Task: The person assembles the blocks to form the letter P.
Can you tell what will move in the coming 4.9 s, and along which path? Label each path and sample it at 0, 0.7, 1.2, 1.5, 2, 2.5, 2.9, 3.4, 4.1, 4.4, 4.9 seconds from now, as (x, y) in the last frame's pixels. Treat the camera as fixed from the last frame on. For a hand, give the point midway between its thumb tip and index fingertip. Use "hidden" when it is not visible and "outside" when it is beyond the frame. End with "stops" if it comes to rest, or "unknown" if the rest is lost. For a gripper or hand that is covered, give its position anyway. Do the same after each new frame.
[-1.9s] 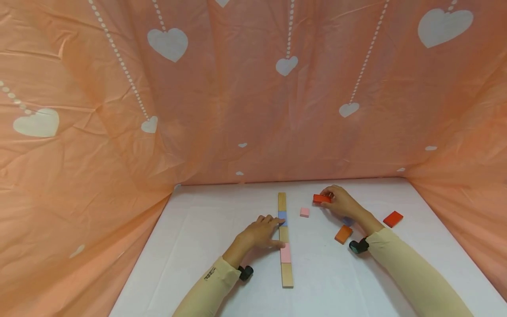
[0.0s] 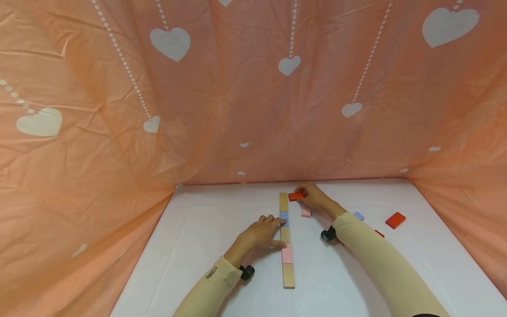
orange rectangular block: (345, 235) (345, 235) (345, 235) (345, 235) (345, 235) (345, 235) (345, 235) (345, 235) (343, 236) (337, 232) (329, 218)
right hand: (293, 198) (292, 197) (294, 196) (299, 194) (313, 202) (325, 215) (333, 228) (337, 236) (338, 240) (332, 235) (325, 220)

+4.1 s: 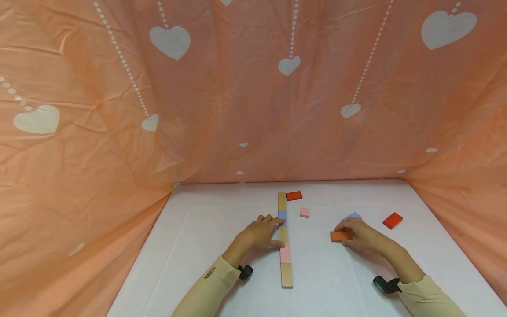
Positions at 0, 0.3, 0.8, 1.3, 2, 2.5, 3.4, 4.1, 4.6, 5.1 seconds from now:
orange rectangular block: (341, 236) (335, 232) (327, 218) (321, 207) (314, 199) (311, 197) stops
right hand: (336, 240) (330, 235) (323, 220) (316, 208) (311, 199) (308, 198) (306, 197) (306, 197) (306, 196) (312, 192)

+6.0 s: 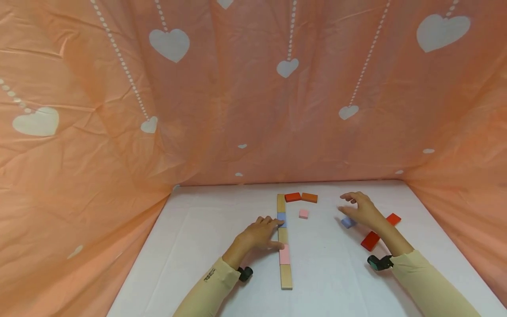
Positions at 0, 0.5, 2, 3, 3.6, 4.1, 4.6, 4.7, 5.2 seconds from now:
light blue rectangular block: (349, 222) (349, 222) (341, 214) (324, 208) stops
right hand: (337, 203) (346, 216) (337, 217) (322, 208) (321, 209) (321, 208) (320, 205) (319, 205) (311, 208)

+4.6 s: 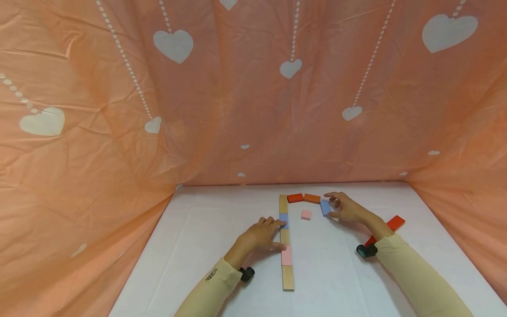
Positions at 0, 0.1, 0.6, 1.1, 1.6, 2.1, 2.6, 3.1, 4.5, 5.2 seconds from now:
small pink square block: (306, 215) (306, 215) (306, 215) (306, 215) (305, 215) (302, 219) (296, 224) stops
right hand: (323, 206) (322, 206) (313, 210) (305, 214) (303, 217) (300, 222) (294, 226) (291, 227) (291, 227) (311, 229)

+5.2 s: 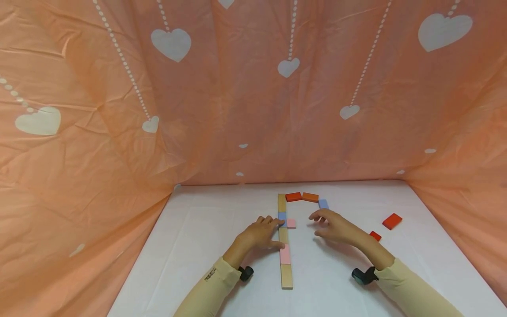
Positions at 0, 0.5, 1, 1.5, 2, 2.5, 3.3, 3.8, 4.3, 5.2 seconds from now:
red rectangular block: (375, 236) (375, 236) (375, 236) (375, 236) (366, 242) (356, 238) (331, 227) (316, 225) (309, 223) (305, 223)
right hand: (309, 227) (329, 232) (348, 236) (360, 244) (362, 244) (352, 242) (326, 231) (313, 227) (305, 225) (301, 225)

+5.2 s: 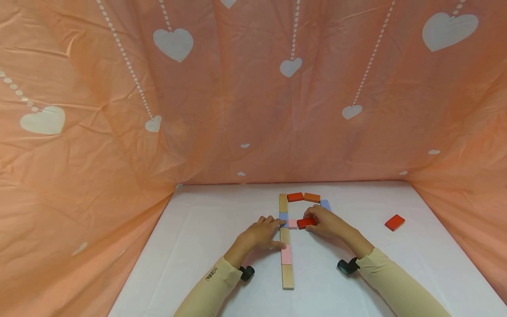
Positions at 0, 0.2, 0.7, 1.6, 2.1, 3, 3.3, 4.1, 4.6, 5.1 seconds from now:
red rectangular block: (394, 222) (394, 222) (394, 222) (394, 222) (394, 222) (394, 222) (394, 222) (393, 223) (390, 224) (373, 221)
right hand: (302, 226) (302, 226) (302, 226) (306, 223) (324, 220) (368, 215) (379, 216) (386, 225) (382, 226) (367, 222)

